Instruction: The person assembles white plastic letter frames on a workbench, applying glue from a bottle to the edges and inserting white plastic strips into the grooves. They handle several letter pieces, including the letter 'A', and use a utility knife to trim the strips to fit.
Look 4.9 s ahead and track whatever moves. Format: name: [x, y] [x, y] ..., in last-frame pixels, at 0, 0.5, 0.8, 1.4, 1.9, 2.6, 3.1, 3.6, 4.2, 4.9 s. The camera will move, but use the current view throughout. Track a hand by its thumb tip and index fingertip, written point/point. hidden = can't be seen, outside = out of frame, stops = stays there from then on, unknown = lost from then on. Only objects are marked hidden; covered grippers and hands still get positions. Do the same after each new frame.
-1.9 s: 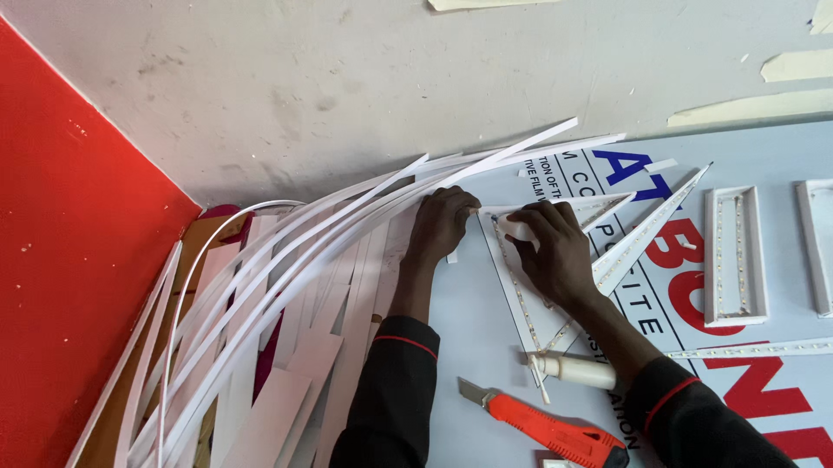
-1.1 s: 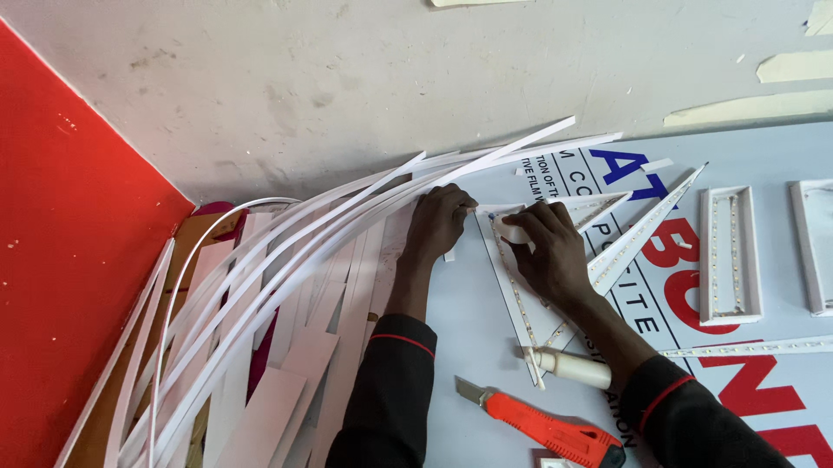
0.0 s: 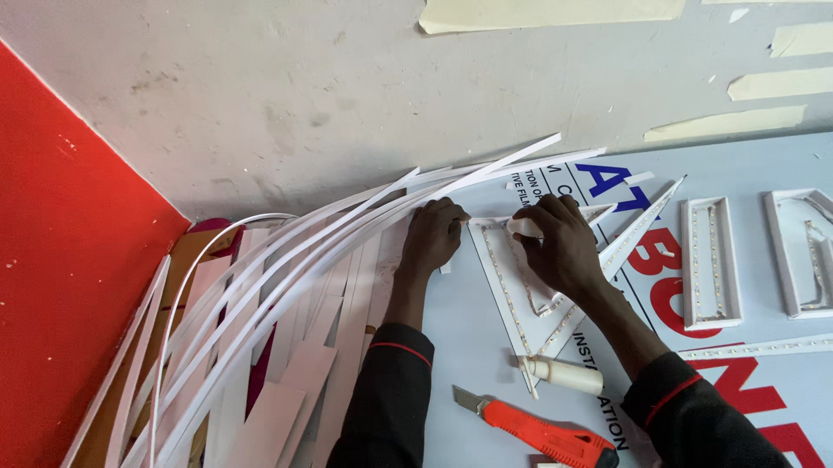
glue bottle with blue nozzle: [526, 227] [533, 221] [582, 218] [660, 273] stops
small white spray bottle: [566, 376] [566, 376] [566, 376] [566, 376] [566, 376] [551, 384] [570, 293] hidden hidden hidden
short white plastic offcut: [445, 268] [443, 270] [443, 269] [444, 272] hidden hidden [460, 260] [465, 248] stops
left hand: [458, 221]/[468, 223] [455, 223]/[467, 223] [458, 223]/[469, 223] [459, 225]/[470, 223] [459, 229]/[472, 227] [440, 239]/[468, 226] stops
right hand: [514, 232]/[517, 221] [524, 227]/[527, 212] [573, 220]/[587, 209] [646, 286]/[673, 253] [690, 299]/[708, 247] [534, 419]/[526, 394] [558, 320]/[556, 282] [482, 194]/[501, 227] [494, 196]/[513, 228] [491, 194]/[503, 228]

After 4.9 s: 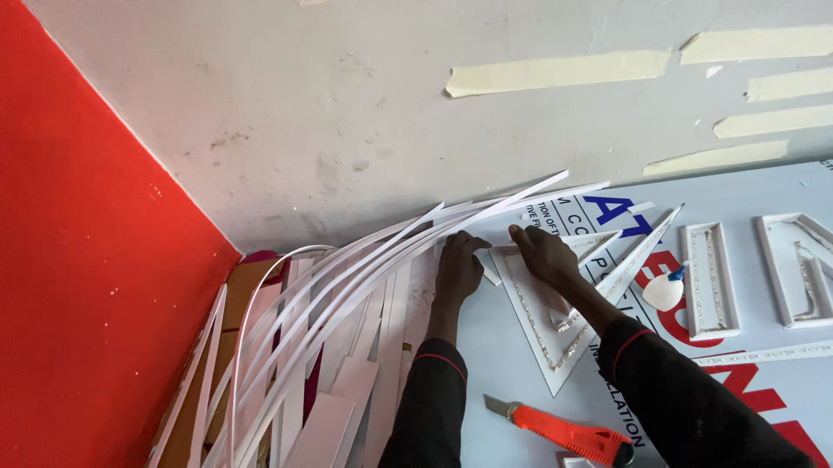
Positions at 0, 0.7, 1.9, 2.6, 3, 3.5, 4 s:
small white spray bottle: hidden hidden [681, 413] outside outside outside [733, 467]
orange utility knife: [566, 433] [566, 433] [566, 433] [535, 375] [535, 409] [585, 376] outside
long white plastic strip: hidden hidden [539, 381] [491, 446] [479, 447] [492, 452] [499, 446]
short white plastic offcut: [489, 273] [485, 274] hidden hidden [480, 370] stops
left hand: [470, 259]/[488, 248] [454, 262]/[458, 245] [450, 455]/[439, 436] outside outside outside outside
right hand: [513, 222]/[524, 251] [589, 367]/[576, 351] [667, 427]/[665, 399] [502, 392]/[512, 364] [534, 456]/[528, 377] [618, 441]/[598, 404] outside/[718, 432]

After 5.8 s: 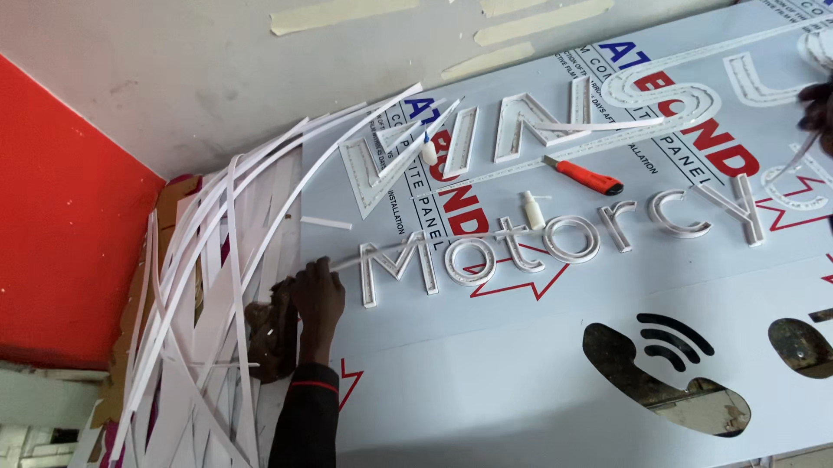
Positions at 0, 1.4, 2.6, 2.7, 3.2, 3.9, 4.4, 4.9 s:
glue bottle with blue nozzle: [428, 152] [428, 152] [488, 164] [492, 161] [492, 135] [500, 99] stops
long white plastic strip: [377, 252] [396, 202] [403, 166] [412, 163] [442, 146] [426, 150] [433, 155] [436, 143]
left hand: [333, 273]/[327, 261] [398, 230]/[390, 205] [395, 191]/[398, 183] [406, 184]/[407, 181] [438, 163]/[435, 152] [422, 166]/[422, 158] [425, 167]/[427, 158] [436, 162]/[433, 144]
right hand: [824, 60]/[806, 69] [395, 224]/[389, 218] [480, 170]/[488, 159] [484, 164]/[492, 154] [485, 140]/[495, 128] [505, 105]/[514, 80] [459, 118]/[456, 111] [462, 118]/[453, 113]

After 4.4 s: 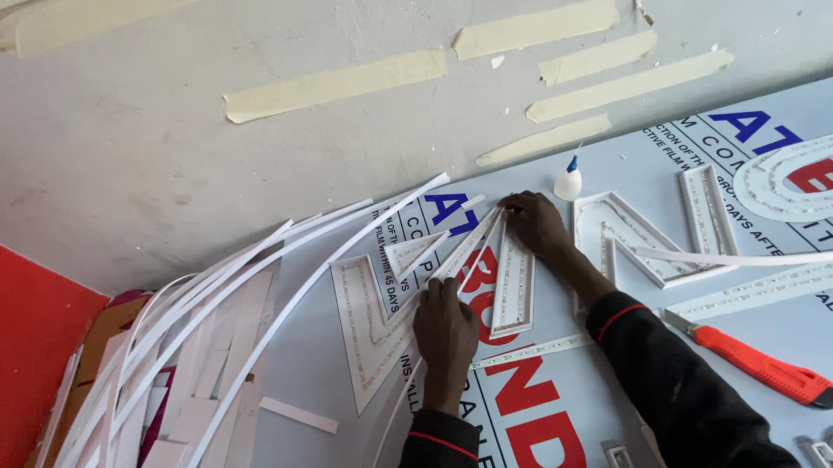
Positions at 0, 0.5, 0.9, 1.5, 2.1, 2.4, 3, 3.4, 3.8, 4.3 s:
long white plastic strip: [467, 276] [471, 255] [469, 246] stops
left hand: [456, 305]/[459, 290] [473, 291]/[469, 263] [462, 278]/[461, 270] [463, 281]/[460, 265] [459, 278]/[460, 263] [460, 278]/[463, 264] [459, 272]/[463, 258] stops
right hand: [506, 213]/[501, 202] [511, 213]/[497, 206] [509, 216]/[498, 208] [502, 223]/[494, 220] stops

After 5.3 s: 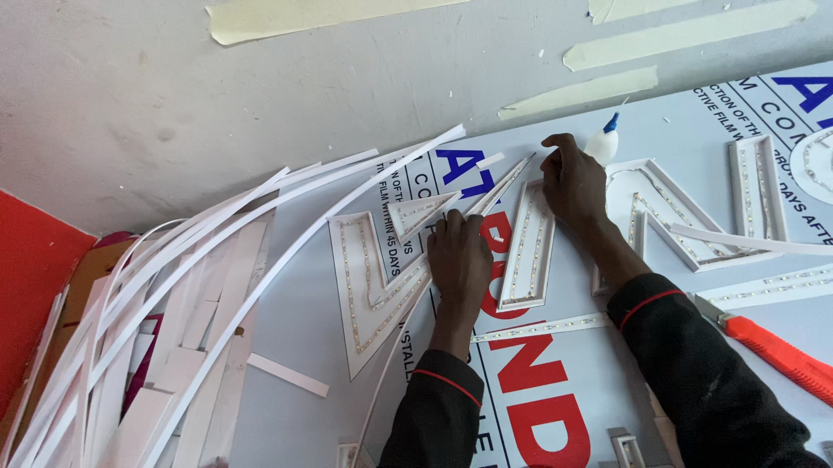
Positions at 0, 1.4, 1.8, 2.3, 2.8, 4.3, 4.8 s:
glue bottle with blue nozzle: [603, 144] [548, 160] [517, 183] [516, 186] [531, 175] [592, 149] [574, 144]
long white plastic strip: [485, 209] [473, 220] [471, 224] [472, 224] [477, 219] [482, 213] [481, 214]
left hand: [477, 238]/[479, 225] [454, 231]/[458, 206] [455, 231]/[461, 211] [459, 233]/[465, 217] [465, 236]/[470, 220] [470, 239]/[476, 229] [469, 239]/[475, 229]
right hand: [553, 163]/[547, 144] [529, 168]/[539, 161] [499, 197]/[507, 179] [495, 202]/[502, 184] [514, 184]/[524, 170] [575, 148]/[602, 139] [578, 160]/[592, 124]

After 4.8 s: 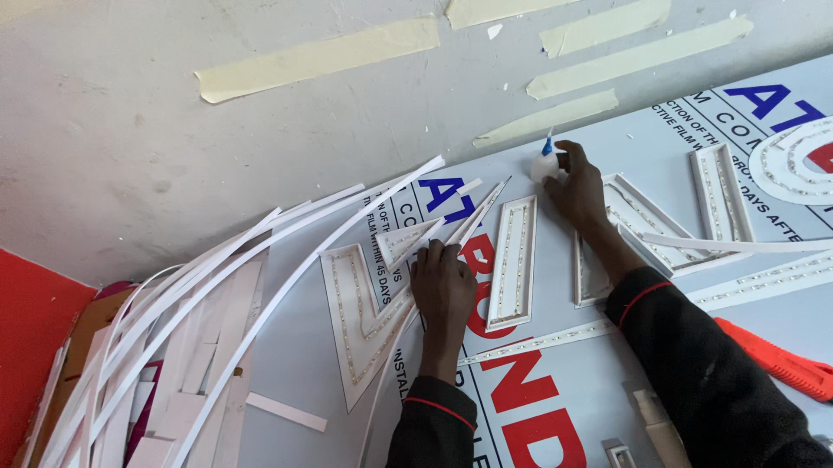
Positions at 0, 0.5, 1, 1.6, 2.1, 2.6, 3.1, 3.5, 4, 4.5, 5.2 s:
right hand: [550, 180]/[558, 147] [499, 204]/[487, 202] [497, 207]/[483, 207] [496, 209]/[483, 208] [495, 212]/[486, 213] [494, 210]/[486, 213] [495, 213]/[487, 213] [493, 212]/[487, 214] [493, 212]/[484, 216] [491, 210]/[484, 219] [504, 210]/[486, 202]

